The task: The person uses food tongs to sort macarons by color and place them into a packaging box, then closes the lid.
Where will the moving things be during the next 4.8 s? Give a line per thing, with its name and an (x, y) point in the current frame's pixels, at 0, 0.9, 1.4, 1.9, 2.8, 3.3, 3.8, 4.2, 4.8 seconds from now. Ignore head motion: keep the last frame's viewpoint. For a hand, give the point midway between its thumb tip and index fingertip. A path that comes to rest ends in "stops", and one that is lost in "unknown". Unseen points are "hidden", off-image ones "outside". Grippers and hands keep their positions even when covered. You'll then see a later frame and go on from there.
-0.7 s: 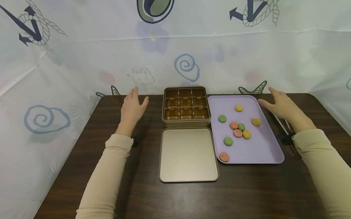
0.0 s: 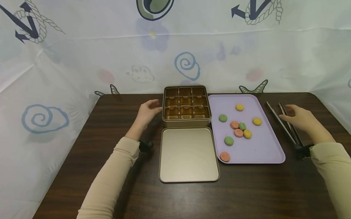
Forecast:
metal food tongs: (286, 127) (287, 127) (288, 126) (288, 125) (287, 113) (276, 114) (271, 118) stops
right hand: (279, 109) (284, 123) unknown

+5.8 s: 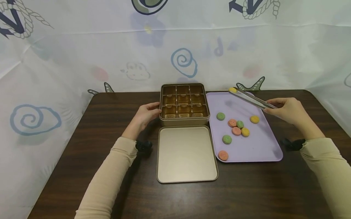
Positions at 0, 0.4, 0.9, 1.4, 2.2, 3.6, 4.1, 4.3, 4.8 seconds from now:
metal food tongs: (263, 105) (250, 99) (233, 98) (226, 100) (229, 99) (280, 120) (287, 127) stops
yellow macaron: (233, 90) (218, 85) (203, 87) (198, 90) (196, 95) stops
right hand: (259, 107) (245, 100) (229, 99) (222, 100) (225, 100) (275, 121) (283, 127) (284, 128) (286, 130)

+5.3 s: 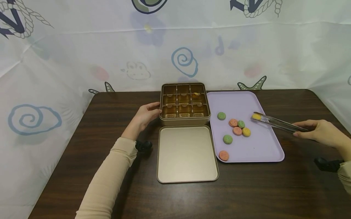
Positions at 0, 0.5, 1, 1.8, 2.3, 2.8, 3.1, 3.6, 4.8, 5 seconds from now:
metal food tongs: (291, 127) (286, 117) (269, 103) (234, 101) (231, 105) (230, 104) (231, 105) (239, 105) (255, 120) (255, 121)
yellow macaron: (256, 117) (253, 104) (237, 88) (204, 92) (201, 98) (198, 104) stops
right hand: (288, 129) (283, 117) (264, 103) (231, 103) (227, 107) (227, 108) (227, 107) (235, 107) (251, 121) (252, 123)

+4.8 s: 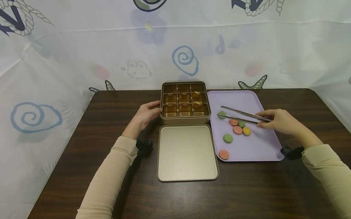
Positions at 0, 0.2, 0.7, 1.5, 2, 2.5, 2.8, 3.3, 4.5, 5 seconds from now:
metal food tongs: (256, 119) (256, 120) (256, 122) (257, 120) (257, 113) (248, 110) (242, 111) (239, 113) (243, 114) (261, 118)
green macaron: (222, 115) (222, 115) (222, 114) (222, 113) (222, 105) (214, 101) (207, 103) (204, 108) (200, 114) (200, 114)
right hand: (251, 121) (252, 122) (252, 124) (252, 123) (254, 116) (246, 112) (239, 113) (236, 115) (240, 117) (257, 120)

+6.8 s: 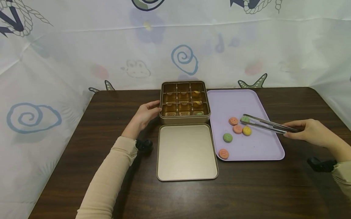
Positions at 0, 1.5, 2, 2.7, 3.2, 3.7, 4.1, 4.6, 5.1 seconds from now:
metal food tongs: (280, 128) (234, 92) (217, 93) (212, 95) (224, 93) (248, 101) (261, 113) (267, 124) (269, 127)
green macaron: (245, 119) (202, 83) (189, 84) (183, 93) stops
right hand: (277, 131) (231, 93) (214, 94) (210, 97) (219, 94) (242, 102) (256, 114) (263, 125) (265, 129)

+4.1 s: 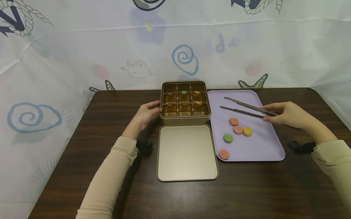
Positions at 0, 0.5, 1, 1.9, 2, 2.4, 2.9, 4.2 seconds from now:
metal food tongs: (261, 113) (268, 124) (270, 127) (270, 122) (271, 121) (265, 110) (244, 99) (219, 104)
pink macaron: (234, 122) (234, 122) (234, 122) (235, 113) (235, 111) (230, 98) (210, 89) (185, 102)
right hand: (256, 114) (263, 125) (265, 129) (266, 125) (266, 123) (260, 112) (238, 101) (216, 106)

